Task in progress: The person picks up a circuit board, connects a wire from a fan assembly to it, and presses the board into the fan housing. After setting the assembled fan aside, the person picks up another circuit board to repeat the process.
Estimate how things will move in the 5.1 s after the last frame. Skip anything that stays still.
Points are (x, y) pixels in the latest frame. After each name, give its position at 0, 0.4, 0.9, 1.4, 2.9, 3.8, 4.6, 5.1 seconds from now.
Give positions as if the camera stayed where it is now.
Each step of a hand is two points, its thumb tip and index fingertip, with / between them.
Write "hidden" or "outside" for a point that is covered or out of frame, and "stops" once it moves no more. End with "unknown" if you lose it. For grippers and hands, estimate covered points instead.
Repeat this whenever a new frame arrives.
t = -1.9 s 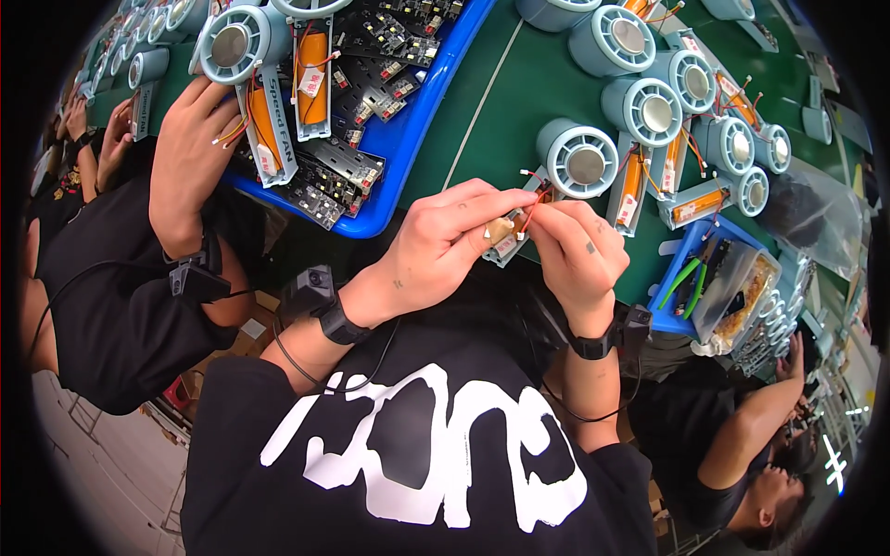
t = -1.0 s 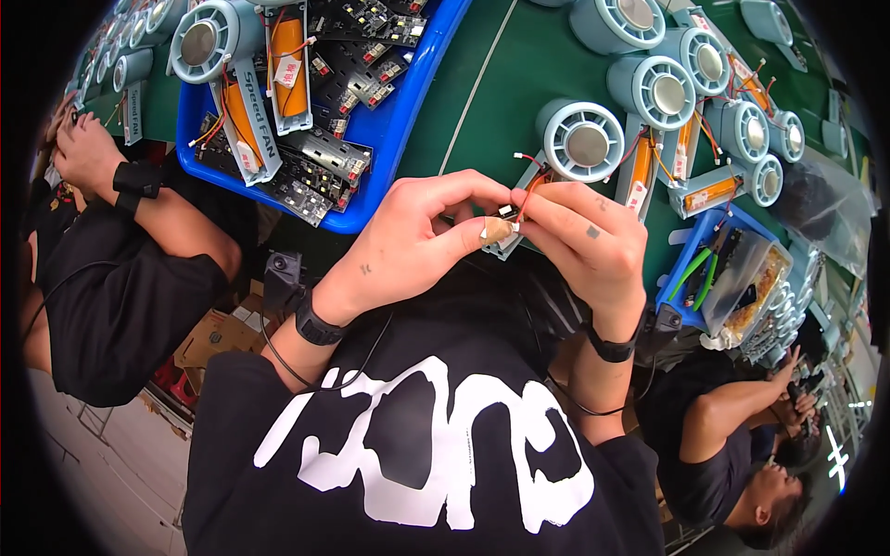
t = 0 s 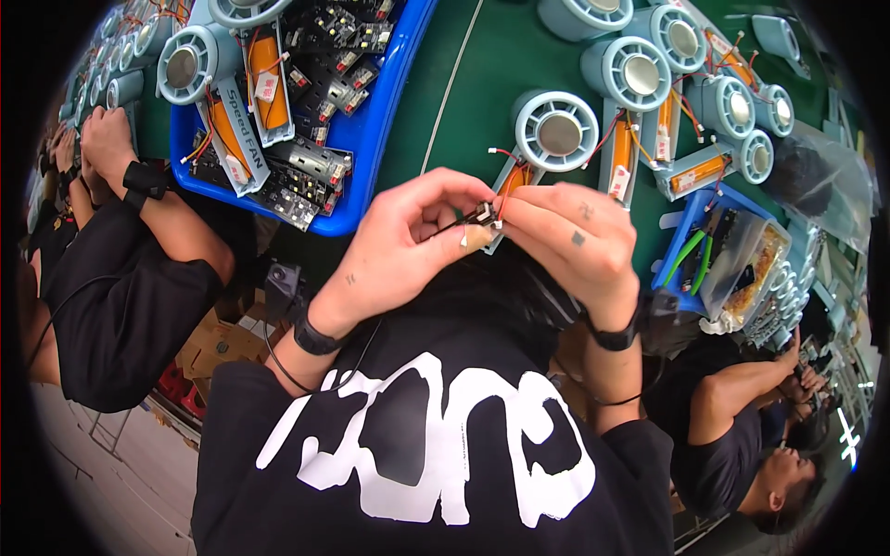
black circuit board: (477, 217) (485, 231) (541, 237) (566, 228) (548, 231) (556, 232) (565, 239) (559, 229)
left hand: (481, 232)/(491, 198) (480, 245)/(495, 204) (488, 201)/(514, 194) (524, 217)/(537, 209) (525, 220)/(547, 205) (530, 222)/(552, 209) (514, 193)/(531, 184) (524, 208)/(534, 200)
right hand: (507, 224)/(509, 210) (471, 269)/(484, 246) (543, 244)/(547, 222) (561, 235)/(565, 196) (541, 236)/(548, 202) (541, 239)/(553, 214) (573, 237)/(590, 203) (530, 227)/(570, 197)

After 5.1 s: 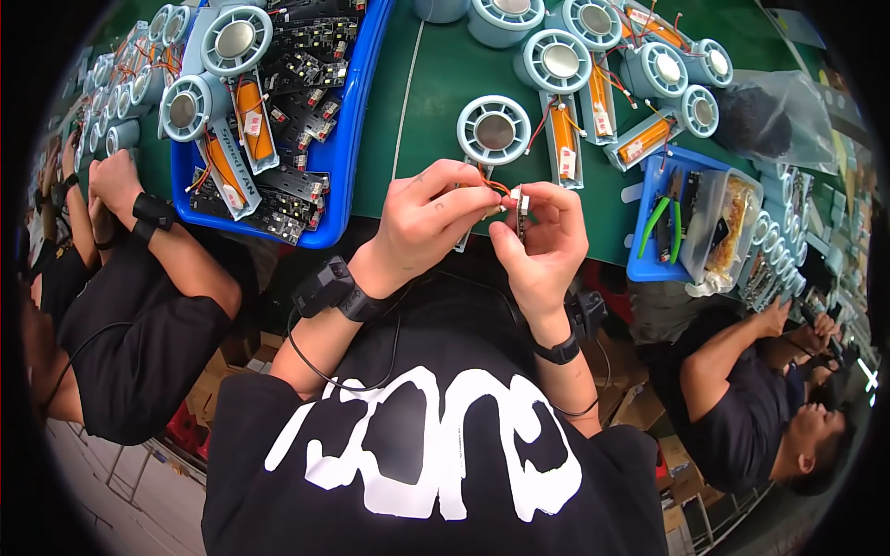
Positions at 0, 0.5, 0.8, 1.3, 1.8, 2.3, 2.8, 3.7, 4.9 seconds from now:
black circuit board: (521, 217) (542, 208) (525, 210) (527, 206) (522, 202) (522, 207) (521, 202) (518, 225) (511, 210)
left hand: (488, 204)/(493, 194) (493, 204)/(496, 193) (496, 203)/(501, 196) (495, 204)/(499, 195) (497, 200)/(502, 189) (498, 205)/(510, 191) (499, 205)/(512, 191) (470, 190)/(488, 168) (468, 204)/(482, 166)
right hand: (495, 221)/(525, 186) (516, 217)/(545, 184) (508, 227)/(528, 196) (515, 223)/(528, 192) (517, 216)/(529, 185) (523, 220)/(521, 186) (523, 215)/(519, 189) (517, 208)/(504, 192) (500, 204)/(509, 171)

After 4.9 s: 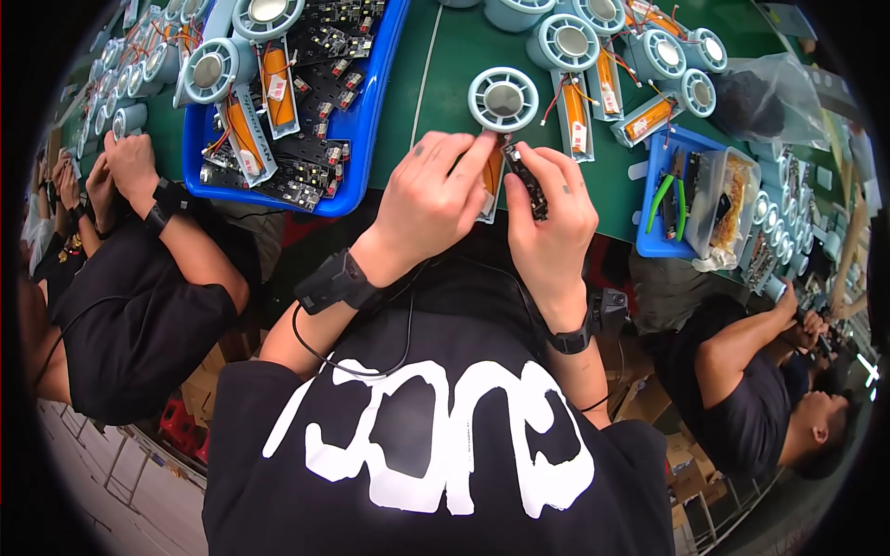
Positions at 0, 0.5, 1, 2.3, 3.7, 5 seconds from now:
light blue fan assembly: (498, 128) (501, 126) (501, 125) (484, 123) (475, 148) (767, 22)
black circuit board: (526, 181) (525, 175) (505, 173) (509, 152) (498, 137) (733, 20)
left hand: (481, 178)/(496, 139) (474, 173)/(494, 140) (461, 172)/(486, 137) (469, 177)/(496, 142) (458, 157)/(473, 138) (484, 188)/(499, 172)
right hand: (514, 176)/(524, 142) (520, 178)/(515, 140) (519, 176)/(501, 137) (508, 158)/(517, 131) (482, 151)/(509, 135) outside

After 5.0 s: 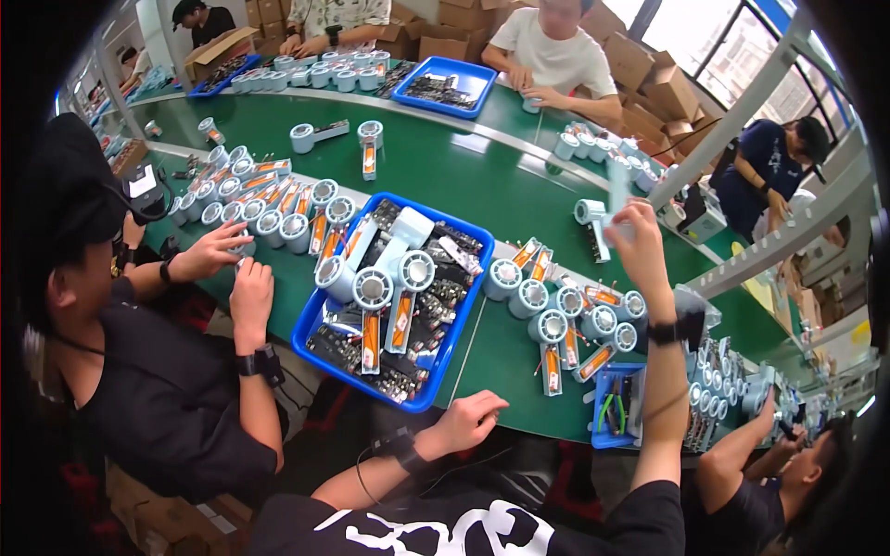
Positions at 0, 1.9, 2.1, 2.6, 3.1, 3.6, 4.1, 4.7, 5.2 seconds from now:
light blue fan assembly: (619, 192) (511, 357) (514, 357) (511, 357) (511, 356) (516, 362) stops
light blue fan assembly: (370, 146) (539, 227) (602, 382) (574, 397) stops
left hand: (495, 412)/(506, 403) (508, 395)/(498, 365) (503, 394)/(494, 365) (497, 387)/(489, 364) (499, 391)/(489, 364) (492, 417)/(487, 385) (439, 409)/(442, 387) (428, 341)/(432, 332) (417, 338)/(426, 317)
right hand: (617, 241)/(619, 229) (530, 270)/(527, 251) (561, 433)/(568, 417) (552, 442)/(555, 423) (560, 433)/(576, 409) (500, 381)/(510, 364) (502, 381)/(512, 372) stops

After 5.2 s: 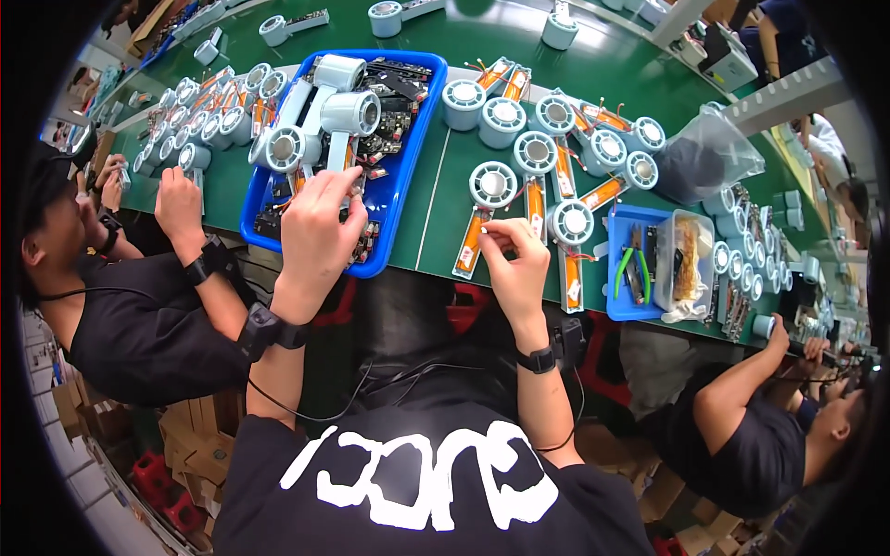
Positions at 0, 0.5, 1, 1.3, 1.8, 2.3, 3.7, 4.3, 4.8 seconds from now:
black circuit board: hidden (352, 198) (452, 308) (435, 296) (468, 260) (445, 279) (448, 246) (460, 237) (459, 236)
left hand: (353, 195)/(357, 168) (325, 234)/(327, 196) (410, 277)/(434, 274) (443, 252)/(462, 256) (466, 245)/(479, 241) (438, 238)/(454, 218) (450, 242)/(447, 204) (456, 246)/(467, 218) (458, 243)/(465, 220)

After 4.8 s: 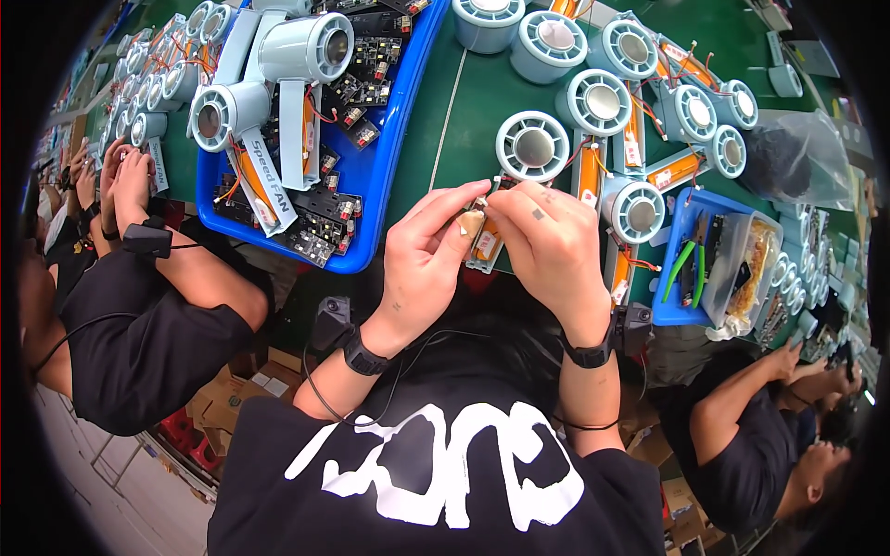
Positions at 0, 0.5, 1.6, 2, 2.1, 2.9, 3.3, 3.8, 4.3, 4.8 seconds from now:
black circuit board: (476, 208) (478, 207) (489, 213) (488, 211) (488, 211) (487, 238) (535, 251) (558, 269) (554, 253) (543, 239)
left hand: (473, 219)/(485, 185) (473, 213)/(487, 183) (465, 223)/(495, 187) (471, 227)/(495, 188) (471, 225)/(493, 184) (471, 227)/(500, 189) (490, 241)/(518, 221) (505, 241)/(520, 225) (504, 228)/(514, 215) (512, 226)/(519, 217)
right hand: (496, 210)/(500, 205) (495, 210)/(496, 202) (494, 208)/(499, 206) (497, 207)/(500, 201) (497, 206)/(500, 197) (532, 228)/(522, 209) (535, 239)/(555, 207) (553, 243)/(579, 202) (544, 259)/(569, 214) (528, 261)/(552, 222)

